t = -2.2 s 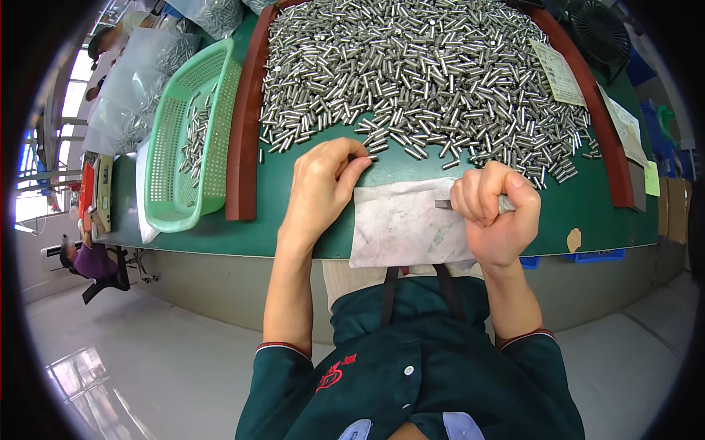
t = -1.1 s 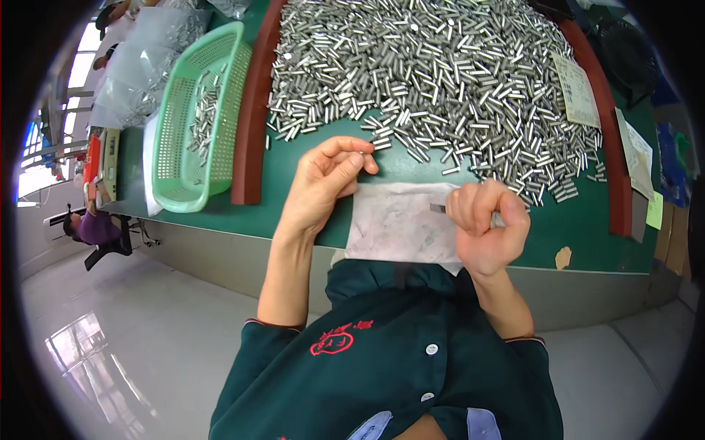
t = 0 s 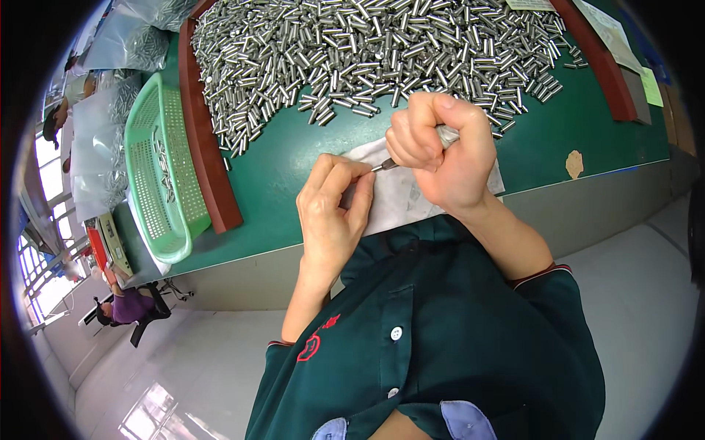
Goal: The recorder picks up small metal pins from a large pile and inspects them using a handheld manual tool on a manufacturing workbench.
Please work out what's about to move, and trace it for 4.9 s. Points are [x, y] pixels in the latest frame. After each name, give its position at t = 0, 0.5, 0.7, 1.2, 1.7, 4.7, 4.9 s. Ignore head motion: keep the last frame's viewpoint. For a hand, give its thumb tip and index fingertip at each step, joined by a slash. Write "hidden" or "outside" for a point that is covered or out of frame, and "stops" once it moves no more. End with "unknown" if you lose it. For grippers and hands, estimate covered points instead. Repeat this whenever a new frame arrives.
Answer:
small steel pin: [374, 169] [375, 169] [375, 170] [353, 169] [327, 169] hidden hidden

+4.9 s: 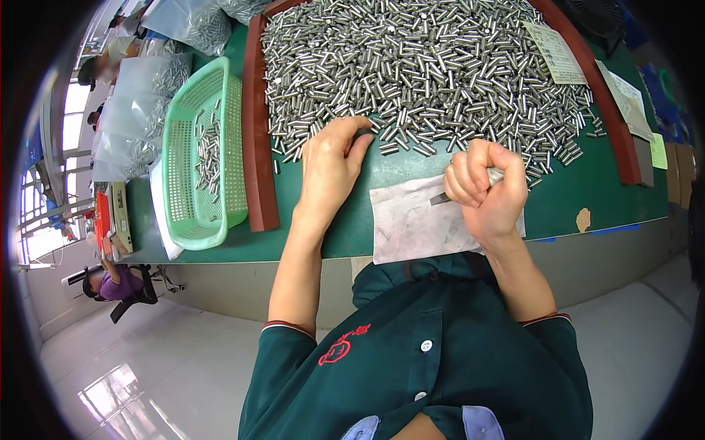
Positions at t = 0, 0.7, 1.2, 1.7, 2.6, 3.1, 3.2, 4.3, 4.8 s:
flat metal scraper tool with wrapped handle: [467, 188] [469, 192] hidden hidden [460, 192] [457, 198] [456, 200] [459, 189] [460, 189]
small steel pin: [370, 131] [419, 200] [419, 201] [419, 200] [422, 202] [419, 198] [397, 183] hidden hidden
left hand: [363, 138]/[360, 129] [410, 205]/[406, 202] [409, 205]/[405, 203] [409, 206]/[403, 204] [411, 207]/[406, 207] [408, 200]/[404, 199] [392, 187]/[393, 183] [386, 157]/[377, 151] [368, 150]/[375, 149]

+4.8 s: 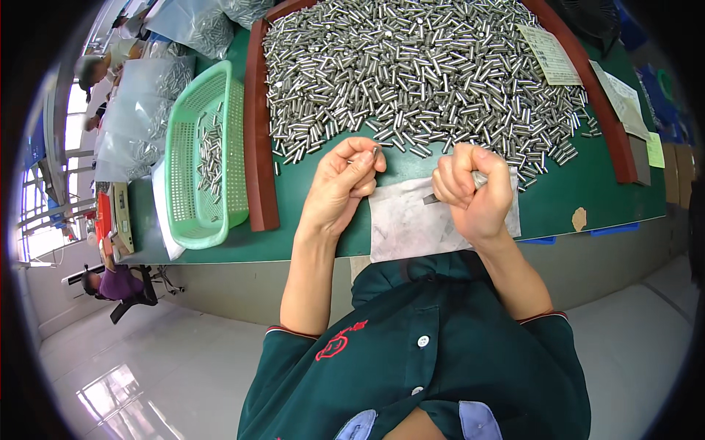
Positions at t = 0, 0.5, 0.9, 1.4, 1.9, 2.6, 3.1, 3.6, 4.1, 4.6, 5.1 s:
small steel pin: hidden hidden [392, 149] [362, 142] [355, 139] [415, 205] [417, 204] [418, 204] [403, 195] [385, 183] [381, 182]
left hand: [366, 152]/[373, 151] [354, 137]/[364, 151] [384, 153]/[379, 148] [353, 144]/[364, 130] [340, 137]/[350, 137] [411, 209]/[406, 207] [407, 209]/[401, 209] [408, 209]/[401, 210] [409, 207]/[402, 211] [374, 184]/[384, 182] [369, 175]/[387, 171]

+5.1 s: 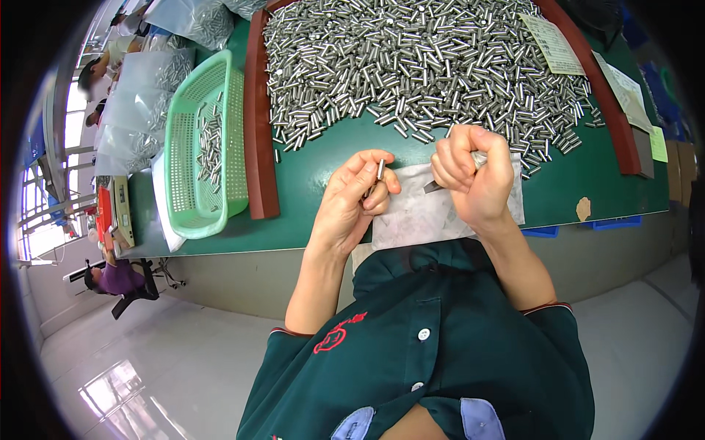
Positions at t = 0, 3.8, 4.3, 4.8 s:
small steel pin: hidden [390, 131] [382, 129] [370, 127]
left hand: [369, 162]/[387, 158] [382, 132]/[382, 121] [375, 128]/[388, 120] [360, 121]/[382, 117]

